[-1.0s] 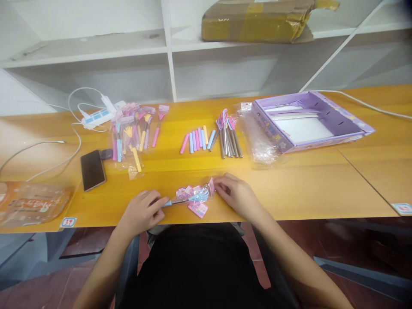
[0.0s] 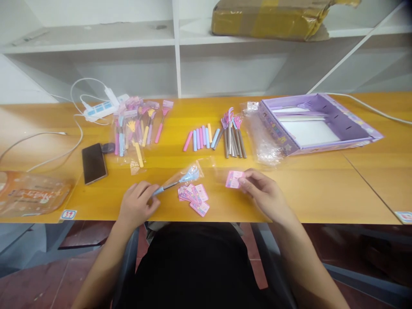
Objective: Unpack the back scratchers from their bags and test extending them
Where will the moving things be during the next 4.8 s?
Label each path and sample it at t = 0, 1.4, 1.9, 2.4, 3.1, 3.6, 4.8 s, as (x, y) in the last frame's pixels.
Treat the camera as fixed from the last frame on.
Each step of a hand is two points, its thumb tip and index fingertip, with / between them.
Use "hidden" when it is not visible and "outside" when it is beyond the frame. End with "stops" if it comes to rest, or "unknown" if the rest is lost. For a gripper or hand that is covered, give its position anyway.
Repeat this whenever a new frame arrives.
blue back scratcher: (176, 183) (183, 171) (171, 179) (173, 179) (234, 223) (354, 156) (244, 137)
blue handle grip: (156, 192) (169, 188) (156, 195) (159, 191) (201, 218) (154, 157) (187, 136)
clear plastic bag: (195, 171) (198, 136) (188, 129) (260, 132) (265, 132) stops
pink label card: (234, 179) (210, 195) stops
pink back scratcher: (162, 123) (162, 123) (162, 123) (162, 123) (162, 123) (162, 123) (163, 113)
left hand: (152, 193)/(160, 189) (169, 196)/(168, 189) (166, 192)/(165, 194) (163, 191)/(169, 189) (198, 217)/(195, 213) (155, 158)/(153, 161) (162, 128)/(161, 119)

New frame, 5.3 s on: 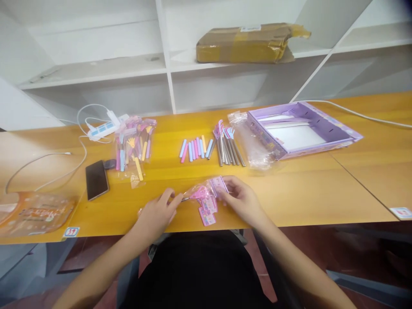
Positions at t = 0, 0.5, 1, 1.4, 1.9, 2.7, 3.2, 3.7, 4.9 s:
pink back scratcher: (185, 199) (161, 212) (160, 212) (160, 211) (159, 212) (159, 211) (160, 211) (158, 211) (163, 204)
pink handle grip: (141, 212) (138, 214) (137, 213) (138, 209) (139, 210) (139, 209) (139, 208) (137, 211) (130, 207)
clear plastic bag: (190, 195) (162, 211) (159, 211) (159, 210) (158, 211) (158, 210) (159, 210) (157, 209) (165, 202)
pink label card: (219, 185) (201, 204) (203, 207) (205, 206) (200, 210) (202, 209) (205, 209) (208, 210) (208, 207)
left hand: (169, 206)/(180, 196) (192, 209)/(190, 204) (190, 208)/(188, 205) (190, 210)/(188, 209) (190, 211)/(189, 209) (190, 213)/(191, 210) (189, 214)/(194, 214) (193, 209)/(188, 202) (166, 205)/(163, 204)
right hand: (216, 189)/(216, 184) (204, 202)/(199, 206) (202, 216)/(204, 197) (198, 213)/(198, 200) (209, 212)/(192, 210) (209, 207)/(208, 208) (210, 208)/(206, 210) (206, 206)/(202, 192) (191, 196)/(193, 186)

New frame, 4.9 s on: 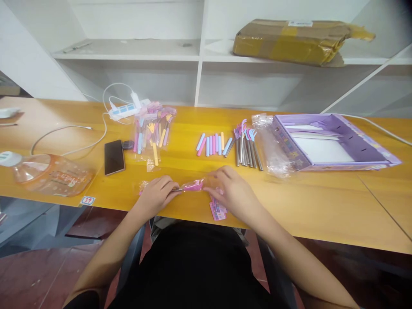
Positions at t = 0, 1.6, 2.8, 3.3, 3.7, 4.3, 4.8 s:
pink back scratcher: (179, 189) (187, 168) (253, 246) (261, 266) (259, 188) (257, 142) (251, 145)
pink handle grip: (147, 186) (175, 172) (219, 236) (210, 250) (150, 177) (188, 141) (197, 143)
clear plastic bag: (185, 186) hidden (278, 141) stops
left hand: (180, 191)/(176, 189) (175, 177)/(177, 181) (216, 237)/(208, 234) (204, 246)/(199, 250) (149, 185)/(148, 189) (191, 138)/(189, 139) (193, 141)/(192, 136)

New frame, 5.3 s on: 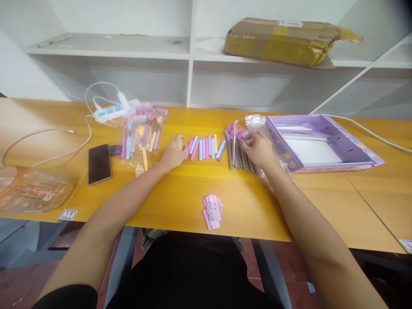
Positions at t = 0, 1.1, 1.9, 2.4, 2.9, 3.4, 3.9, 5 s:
pink back scratcher: hidden (138, 121) (187, 205) (178, 206) (176, 203) stops
pink handle grip: hidden hidden (160, 203) (154, 201) (151, 198) stops
clear plastic bag: hidden (138, 121) (189, 204) (181, 205) stops
pink label card: hidden hidden (227, 206) (220, 207) (220, 205) (217, 204) (217, 207) (215, 206)
left hand: (185, 146)/(185, 139) (155, 122)/(153, 120) (195, 209)/(206, 203) (202, 217)/(202, 192) (202, 211)/(196, 200) (201, 210)/(196, 200) (201, 208)/(196, 201) (200, 209)/(199, 206)
right hand: (242, 141)/(245, 142) (253, 181)/(249, 188) (216, 211)/(216, 201) (234, 194)/(237, 184) (211, 209)/(224, 189) (234, 198)/(226, 199) (226, 207)/(225, 208) (231, 204)/(223, 203)

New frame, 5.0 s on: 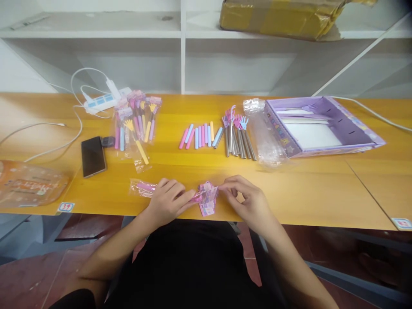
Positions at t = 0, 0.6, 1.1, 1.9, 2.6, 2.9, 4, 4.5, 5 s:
pink back scratcher: (170, 192) (169, 194) (163, 191) (162, 189) (163, 189) (163, 189) (158, 190) (164, 178) (158, 172)
pink handle grip: (146, 186) (145, 186) (140, 184) (140, 183) (142, 182) (143, 182) (137, 184) (151, 182) (147, 181)
clear plastic bag: (174, 192) (173, 194) (165, 192) (165, 191) (166, 191) (167, 191) (160, 192) (185, 172) (204, 92)
pink label card: (209, 193) (206, 196) (206, 197) (207, 198) (205, 199) (204, 200) (205, 201) (206, 195) (206, 195)
left hand: (195, 197)/(193, 193) (207, 211)/(196, 188) (198, 199)/(198, 199) (197, 198)/(197, 196) (198, 200)/(199, 198) (198, 199)/(198, 198) (188, 197)/(189, 184) (154, 184)/(155, 182) (152, 181)/(155, 178)
right hand: (225, 190)/(218, 190) (216, 193)/(208, 191) (211, 198)/(205, 196) (215, 197)/(212, 195) (210, 200)/(206, 198) (210, 200)/(206, 198) (195, 199)/(192, 193) (219, 151)/(216, 155) (236, 80)/(231, 93)

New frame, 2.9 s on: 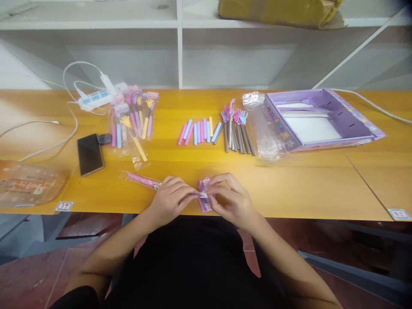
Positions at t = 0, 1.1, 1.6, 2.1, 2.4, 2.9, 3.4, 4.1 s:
pink back scratcher: (162, 186) (156, 188) (163, 175) (156, 169) (159, 172) (160, 172) (216, 222) (233, 226)
pink handle grip: (141, 179) (134, 183) (148, 180) (145, 179) (147, 179) (149, 179) (192, 220) (201, 223)
clear plastic bag: (166, 188) (158, 190) (183, 168) (202, 80) (290, 54) (283, 124) stops
left hand: (197, 196)/(197, 195) (188, 193)/(188, 180) (153, 181)/(154, 179) (151, 179)/(154, 175) (151, 179)/(149, 185) (152, 180)/(153, 188) (188, 220)/(186, 218) (197, 221)/(192, 214)
right hand: (210, 196)/(206, 194) (194, 195)/(192, 190) (219, 146)/(216, 150) (236, 70)/(231, 85) (287, 55)/(289, 70) (241, 127)/(252, 124) (196, 214)/(214, 226) (205, 213)/(220, 230)

